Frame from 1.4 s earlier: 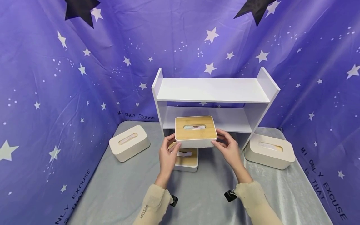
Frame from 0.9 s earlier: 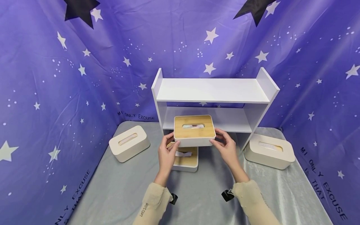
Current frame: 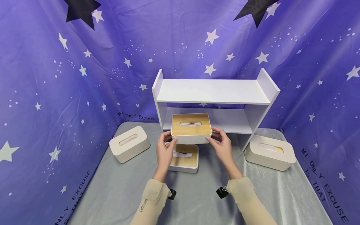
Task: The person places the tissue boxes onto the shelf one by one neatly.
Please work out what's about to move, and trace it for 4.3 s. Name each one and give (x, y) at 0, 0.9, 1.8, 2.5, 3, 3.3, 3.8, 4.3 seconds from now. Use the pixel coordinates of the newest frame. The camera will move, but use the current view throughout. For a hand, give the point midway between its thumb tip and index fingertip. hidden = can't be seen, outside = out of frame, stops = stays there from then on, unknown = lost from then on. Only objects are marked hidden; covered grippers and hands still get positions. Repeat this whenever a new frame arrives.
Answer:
white tissue box with wooden lid: (191, 128) (188, 124) (183, 118) (182, 116) stops
right hand: (212, 133) (208, 131) (201, 131) (198, 131) (198, 130) (198, 130) (198, 131) (200, 135)

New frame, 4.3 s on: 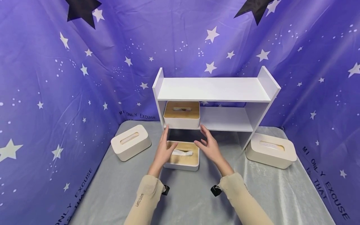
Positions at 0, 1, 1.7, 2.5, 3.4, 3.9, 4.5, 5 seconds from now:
left hand: (175, 134) (172, 141) (170, 144) (168, 147) (168, 151) (168, 152) (169, 154) (168, 155)
right hand: (201, 134) (203, 139) (203, 142) (203, 145) (202, 149) (203, 152) (202, 153) (202, 156)

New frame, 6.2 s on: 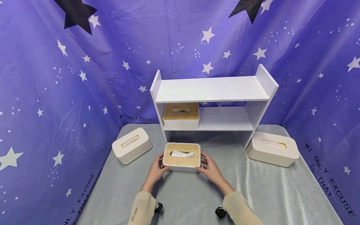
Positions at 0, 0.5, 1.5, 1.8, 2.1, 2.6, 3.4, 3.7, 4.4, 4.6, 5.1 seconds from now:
white tissue box with wooden lid: (182, 157) (183, 157) (184, 158) (185, 158) (187, 158) (189, 159) (193, 158) (194, 157) (197, 156) (198, 156) (200, 156)
left hand: (169, 161) (169, 162) (171, 164) (172, 164) (173, 165) (175, 165) (179, 163) (180, 162) (182, 161) stops
right hand: (201, 161) (201, 162) (203, 162) (203, 162) (205, 162) (209, 163) (213, 161) (214, 161) (218, 160) stops

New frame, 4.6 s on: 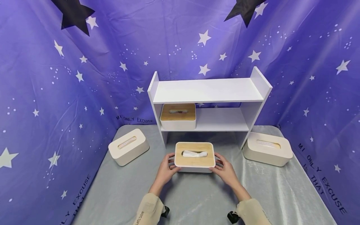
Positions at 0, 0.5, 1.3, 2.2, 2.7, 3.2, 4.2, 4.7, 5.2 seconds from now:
white tissue box with wooden lid: (195, 157) (197, 157) (199, 156) (202, 155) (203, 155) (204, 154) (207, 153) (209, 152) (210, 152)
left hand: (180, 161) (182, 161) (184, 161) (187, 159) (187, 159) (189, 158) (191, 157) stops
right hand: (215, 160) (217, 161) (220, 161) (223, 160) (224, 160) (225, 159) (228, 157) (231, 157) (233, 158)

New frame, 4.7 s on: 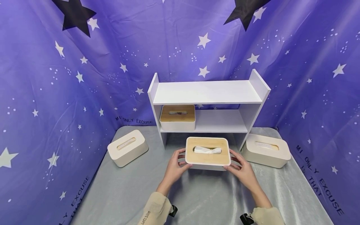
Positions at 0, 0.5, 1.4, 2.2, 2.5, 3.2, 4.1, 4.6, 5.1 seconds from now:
white tissue box with wooden lid: (208, 153) (209, 153) (212, 153) (214, 151) (216, 149) (219, 145) (221, 141) stops
left hand: (192, 157) (193, 157) (195, 157) (197, 156) (198, 154) (202, 148) (203, 144) stops
right hand: (230, 158) (232, 159) (234, 159) (237, 157) (239, 155) (244, 151) (247, 148) stops

